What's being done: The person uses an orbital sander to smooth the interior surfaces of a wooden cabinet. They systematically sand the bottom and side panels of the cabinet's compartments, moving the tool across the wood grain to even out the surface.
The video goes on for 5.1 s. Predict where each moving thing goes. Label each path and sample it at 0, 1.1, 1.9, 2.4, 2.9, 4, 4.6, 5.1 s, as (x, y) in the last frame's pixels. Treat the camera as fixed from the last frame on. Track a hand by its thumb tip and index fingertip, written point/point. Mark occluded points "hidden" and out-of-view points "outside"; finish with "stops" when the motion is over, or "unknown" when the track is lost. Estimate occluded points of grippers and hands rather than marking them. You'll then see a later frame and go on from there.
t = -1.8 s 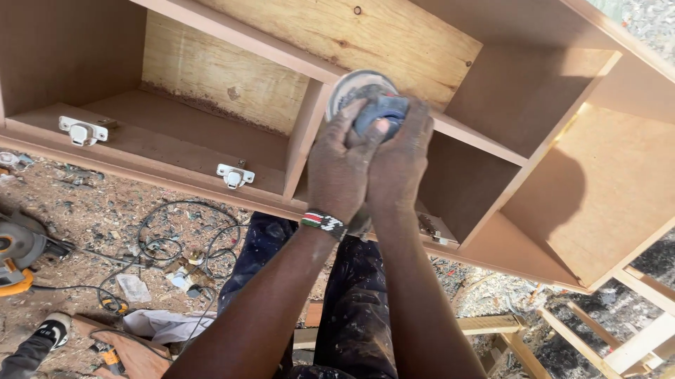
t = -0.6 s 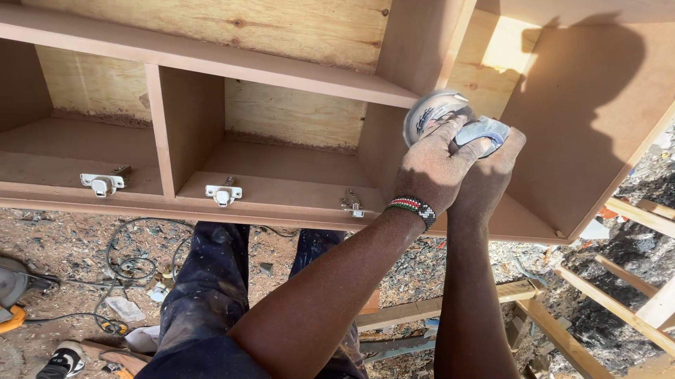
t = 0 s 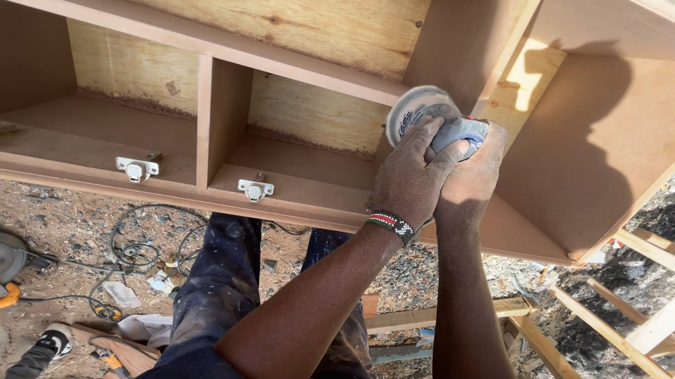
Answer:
blue and gray orbital sander: (439, 128) (217, 77) (180, 77) (171, 165) (173, 186) (175, 194) (150, 139) (144, 137)
left hand: (466, 142)/(444, 119) (216, 89)/(230, 106) (152, 134)/(159, 122) (159, 191)/(173, 161) (171, 208)/(174, 175) (165, 223)/(176, 193) (119, 145)/(170, 133) (141, 137)/(176, 125)
right hand: (459, 126)/(475, 121) (234, 109)/(224, 53) (186, 107)/(178, 44) (191, 209)/(170, 148) (187, 228)/(164, 173) (201, 226)/(180, 181) (141, 172)/(141, 116) (105, 172)/(117, 115)

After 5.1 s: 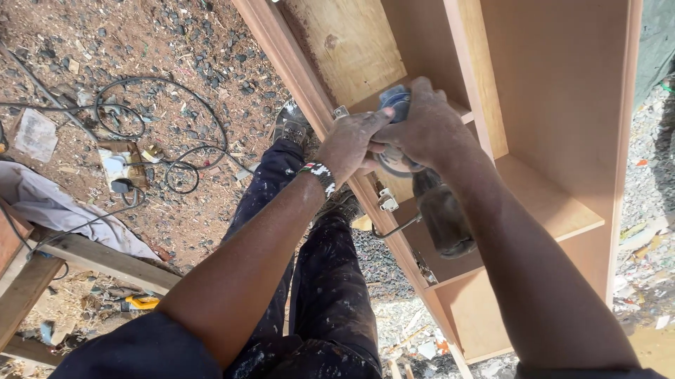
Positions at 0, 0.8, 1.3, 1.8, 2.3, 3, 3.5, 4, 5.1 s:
blue and gray orbital sander: (399, 121) (407, 165) (439, 180) (408, 188) (460, 159) (413, 192) (463, 162) (407, 174) (421, 173)
left hand: (391, 116)/(399, 120) (418, 198)/(398, 171) (446, 226)/(446, 197) (413, 232)/(404, 228) (473, 202)/(478, 186) (413, 234)/(412, 230) (467, 208)/(470, 192) (398, 207)/(383, 185) (430, 168)/(416, 163)
right hand: (372, 129)/(406, 95) (397, 204)/(409, 156) (426, 220)/(447, 184) (414, 224)/(406, 216) (456, 189)/(480, 175) (406, 224)/(415, 210) (453, 195)/(479, 183) (392, 218)/(391, 178) (392, 208)/(417, 167)

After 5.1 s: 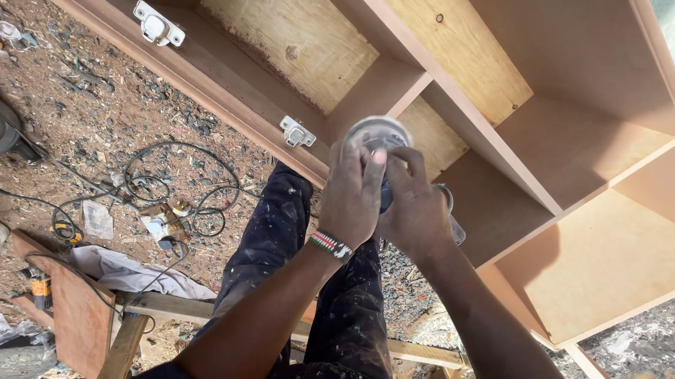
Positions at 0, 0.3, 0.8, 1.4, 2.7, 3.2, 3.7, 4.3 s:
blue and gray orbital sander: (380, 160) (451, 99) (491, 76) (448, 99) (490, 148) (478, 137) (474, 160) (550, 219)
left hand: (379, 153)/(371, 151) (471, 50)/(457, 70) (519, 31)/(509, 41) (469, 48)/(455, 67) (514, 110)/(496, 120) (465, 142)/(445, 147) (444, 160)/(439, 166) (551, 217)/(536, 230)
right hand: (364, 206)/(376, 155) (421, 105)/(458, 75) (457, 73)/(509, 50) (407, 110)/(460, 76) (461, 156)/(505, 130) (445, 179)/(482, 146) (441, 201)/(450, 169) (526, 258)/(520, 231)

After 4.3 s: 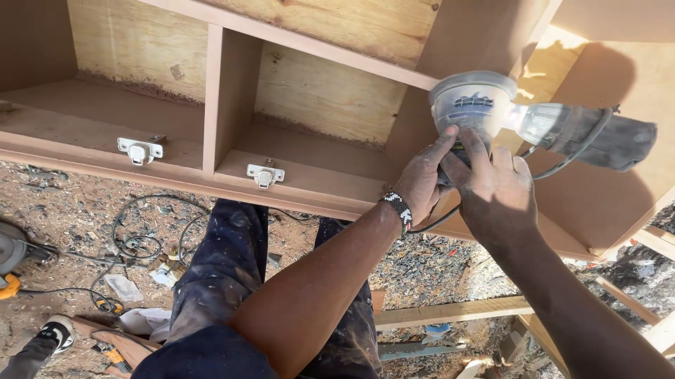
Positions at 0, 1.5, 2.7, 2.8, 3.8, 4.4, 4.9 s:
blue and gray orbital sander: (471, 124) (507, 139) (592, 11) (568, 50) (497, 51) (534, 63) outside
left hand: (460, 123)/(468, 143) (536, 137)/(511, 139) (471, 59)/(434, 54) (472, 60)/(433, 51) (454, 62)/(446, 29) (466, 37)/(436, 37) (447, 96)/(434, 73)
right hand: (468, 180)/(444, 153) (498, 138)/(526, 135) (558, 47)/outside (543, 85)/(589, 24) (488, 93)/(494, 40) (516, 108)/(540, 37) (630, 5)/outside

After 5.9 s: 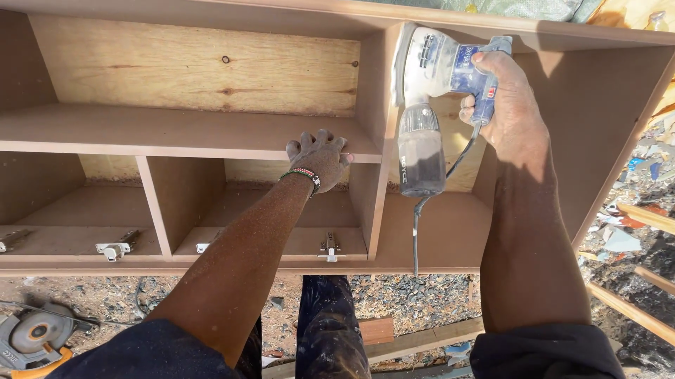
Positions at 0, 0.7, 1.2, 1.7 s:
blue and gray orbital sander: (451, 68) (427, 105) (396, 67) (409, 78)
left hand: (349, 155)/(343, 150) (349, 147)/(338, 134) (350, 99)/(350, 99) unknown
right hand: (475, 59)/(478, 66) (423, 118)/(457, 84) (397, 76)/(418, 40) (424, 80)/(419, 64)

